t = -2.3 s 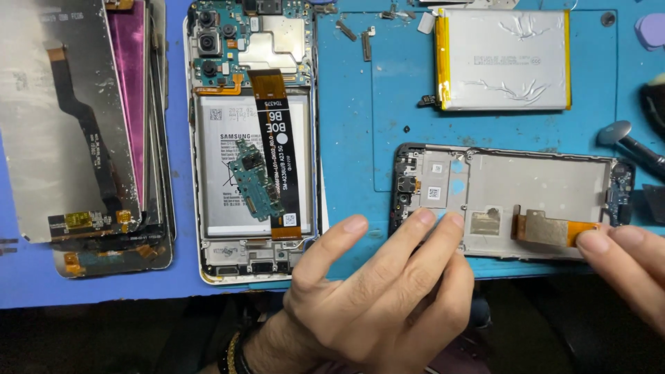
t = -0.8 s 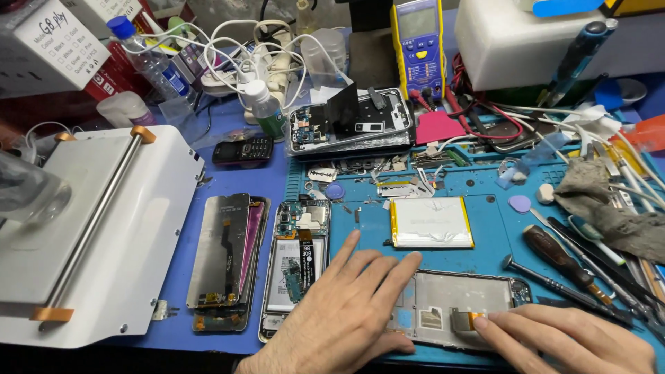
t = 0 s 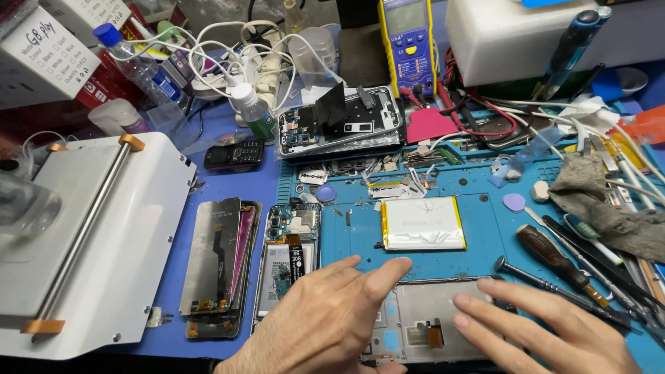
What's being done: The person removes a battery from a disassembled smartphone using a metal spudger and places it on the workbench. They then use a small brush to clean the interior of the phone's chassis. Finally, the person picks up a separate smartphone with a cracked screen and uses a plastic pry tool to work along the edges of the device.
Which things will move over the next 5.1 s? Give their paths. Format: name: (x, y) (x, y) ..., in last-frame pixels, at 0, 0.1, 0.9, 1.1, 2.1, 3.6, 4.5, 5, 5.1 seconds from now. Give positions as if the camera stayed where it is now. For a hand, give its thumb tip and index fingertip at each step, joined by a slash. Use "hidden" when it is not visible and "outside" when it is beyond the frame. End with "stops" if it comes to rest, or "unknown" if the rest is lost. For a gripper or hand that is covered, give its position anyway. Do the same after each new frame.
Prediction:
smartphone chassis with cracked black screen: (436, 322) (439, 323) (507, 259) (499, 254) (390, 282) hidden (381, 313) (386, 314) (386, 309)
left hand: (418, 358)/(396, 264) (418, 362)/(403, 261) (477, 331)/(432, 217) (464, 306)/(430, 212) (319, 247)/(414, 205) unknown
right hand: (488, 356)/(457, 325) (480, 334)/(456, 288) (577, 296)/(502, 246) (582, 275)/(508, 254) (562, 322)/(502, 260) (658, 285)/(640, 262) (398, 214)/(396, 197) (402, 210)/(394, 195) (403, 213)/(396, 195)

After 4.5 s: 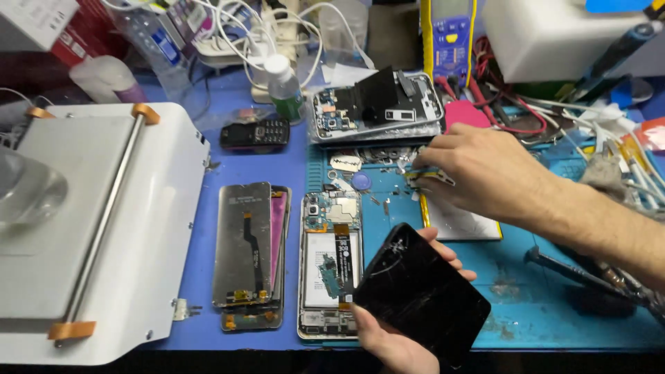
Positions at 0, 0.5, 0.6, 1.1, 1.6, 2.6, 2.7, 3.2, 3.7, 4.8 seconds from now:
smartphone chassis with cracked black screen: (422, 294) (435, 298) (434, 293) (438, 287) (475, 267) (497, 254) (499, 256) (497, 265) (497, 275) (493, 286)
small thin pry blade with amber tape: hidden hidden hidden (516, 240) (524, 236) (530, 233) (534, 235) (546, 242) (540, 241) (524, 252)
left hand: (353, 308)/(418, 230) (367, 304)/(445, 231) (368, 299)/(445, 228) (378, 273)/(450, 225) (413, 258)/(491, 218) (451, 253)/(518, 219) (459, 254)/(521, 221) (462, 259)/(524, 227) (454, 263)/(527, 231) (426, 271)/(521, 232)
right hand: (427, 187)/(424, 168) (430, 182)/(421, 167) (432, 185)/(423, 167) (529, 250)/(523, 231) (522, 249)/(531, 233) (525, 249)/(527, 232) (527, 250)/(529, 234) (538, 261)/(539, 243) (539, 257)/(541, 243) (523, 273)/(523, 258)

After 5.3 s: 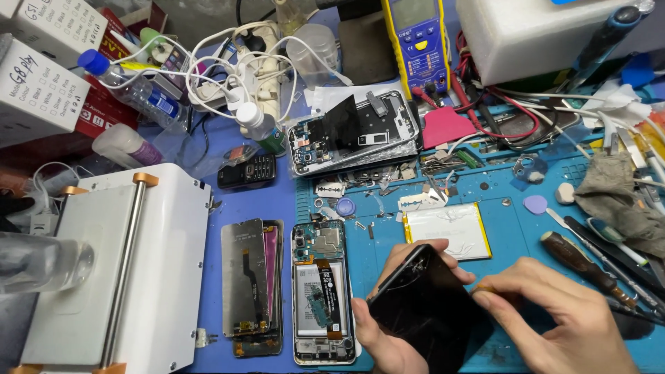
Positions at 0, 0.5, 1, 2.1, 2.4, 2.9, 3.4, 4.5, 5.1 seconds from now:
smartphone chassis with cracked black screen: (424, 310) (430, 312) (430, 311) (432, 287) (434, 290) (425, 290) (421, 299) (423, 302) (426, 305)
small thin pry blade with amber tape: (480, 290) (485, 284) (487, 288) (493, 284) (492, 278) (475, 261) (473, 266) (474, 263) (465, 251)
left hand: (355, 299)/(445, 246) (361, 304)/(450, 254) (363, 307)/(454, 256) (375, 293)/(442, 234) (370, 293)/(444, 244) (358, 285)/(432, 230) (351, 293)/(425, 231) (357, 296)/(439, 243) (360, 297)/(439, 244)
right hand: (482, 305)/(479, 295) (484, 304)/(483, 291) (486, 306)/(488, 294) (494, 297)/(493, 289) (489, 291)/(489, 284) (473, 276)/(475, 272) (470, 281)/(473, 278) (465, 276)/(468, 269) (460, 263)/(463, 259)

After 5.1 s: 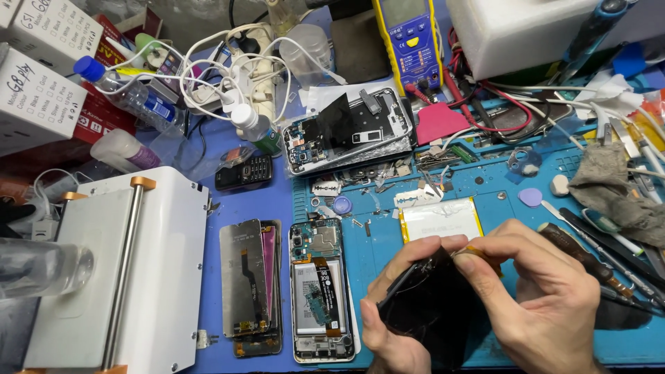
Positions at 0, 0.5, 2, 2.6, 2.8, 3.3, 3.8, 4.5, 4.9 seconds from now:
smartphone chassis with cracked black screen: (428, 310) (428, 307) (440, 275) stops
small thin pry blade with amber tape: (468, 251) (486, 272) (493, 274) (504, 281) (499, 279) (481, 255) (507, 289) (505, 291) (511, 311)
left hand: (361, 303)/(440, 246) (363, 300)/(439, 241) (369, 271)/(427, 220) (368, 274)/(435, 226) stops
right hand: (462, 264)/(465, 260) (482, 285)/(484, 279) (497, 282)/(495, 274) (499, 291)/(499, 281) (491, 288)/(494, 279) (473, 265)/(478, 257) (506, 298)/(508, 285) (500, 301)/(504, 294) (515, 319)/(514, 310)

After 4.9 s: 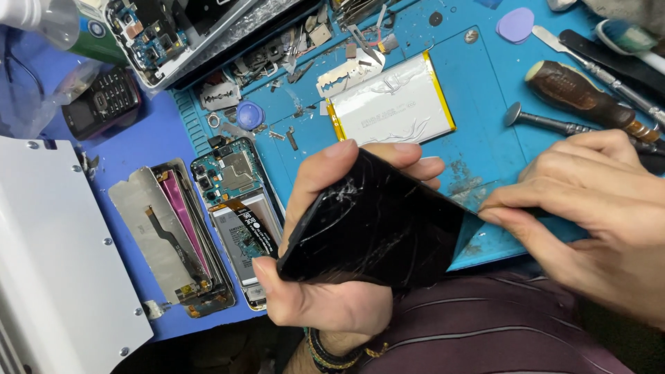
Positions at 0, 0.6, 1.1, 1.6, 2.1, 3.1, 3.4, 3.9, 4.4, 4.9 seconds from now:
smartphone chassis with cracked black screen: (372, 224) (369, 223) (369, 229) (372, 239) (375, 287) (377, 300) (374, 296) (353, 257) (359, 239) (360, 236)
small thin pry blade with amber tape: (486, 211) (486, 210) (469, 201) (426, 170) (413, 174) (474, 215) (485, 216) (506, 203) (475, 211) (479, 214)
left hand: (256, 262)/(357, 144) (254, 257)/(342, 141) (252, 275)/(328, 152) (267, 274)/(350, 156) (260, 296)/(348, 177) (248, 312)/(359, 176) (246, 312)/(356, 173) (229, 281)/(302, 168) (238, 273)/(287, 159) (240, 273)/(297, 156)
right hand: (491, 219)/(491, 211) (494, 216)/(496, 211) (466, 208)/(469, 198) (411, 181)/(419, 168) (406, 197)/(408, 180) (478, 235)/(474, 220) (494, 232)/(490, 223) (501, 222)/(504, 198) (484, 225)/(480, 215) (487, 227)/(485, 214)

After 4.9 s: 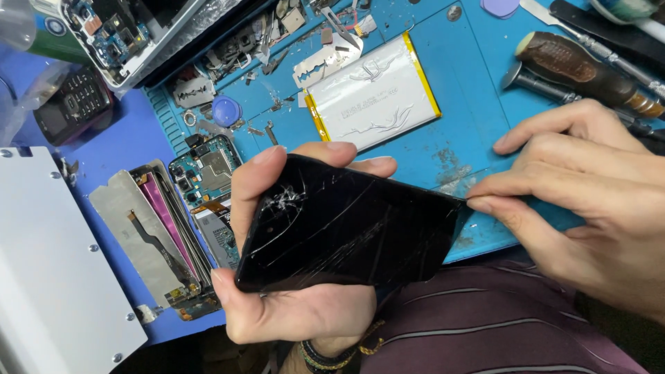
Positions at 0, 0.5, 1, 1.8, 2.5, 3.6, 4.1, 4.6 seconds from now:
smartphone chassis with cracked black screen: (348, 225) (347, 225) (348, 225) (352, 231) (340, 270) (315, 359) (320, 356) (335, 347)
small thin pry blade with amber tape: (474, 198) (468, 192) (476, 195) (456, 189) (377, 171) (352, 178) (348, 182) (336, 168)
left hand: (222, 270)/(278, 144) (217, 268)/(272, 143) (217, 263)/(271, 143) (220, 278)/(286, 154) (233, 299)/(319, 167) (176, 371)/(300, 197) (194, 367)/(303, 201) (206, 348)/(304, 185)
right hand: (482, 211)/(479, 198) (468, 206)/(465, 193) (481, 207)/(479, 198) (458, 204)/(456, 193) (370, 191)/(359, 172) (334, 201)/(333, 203) (328, 204)/(321, 207) (334, 197)/(316, 198)

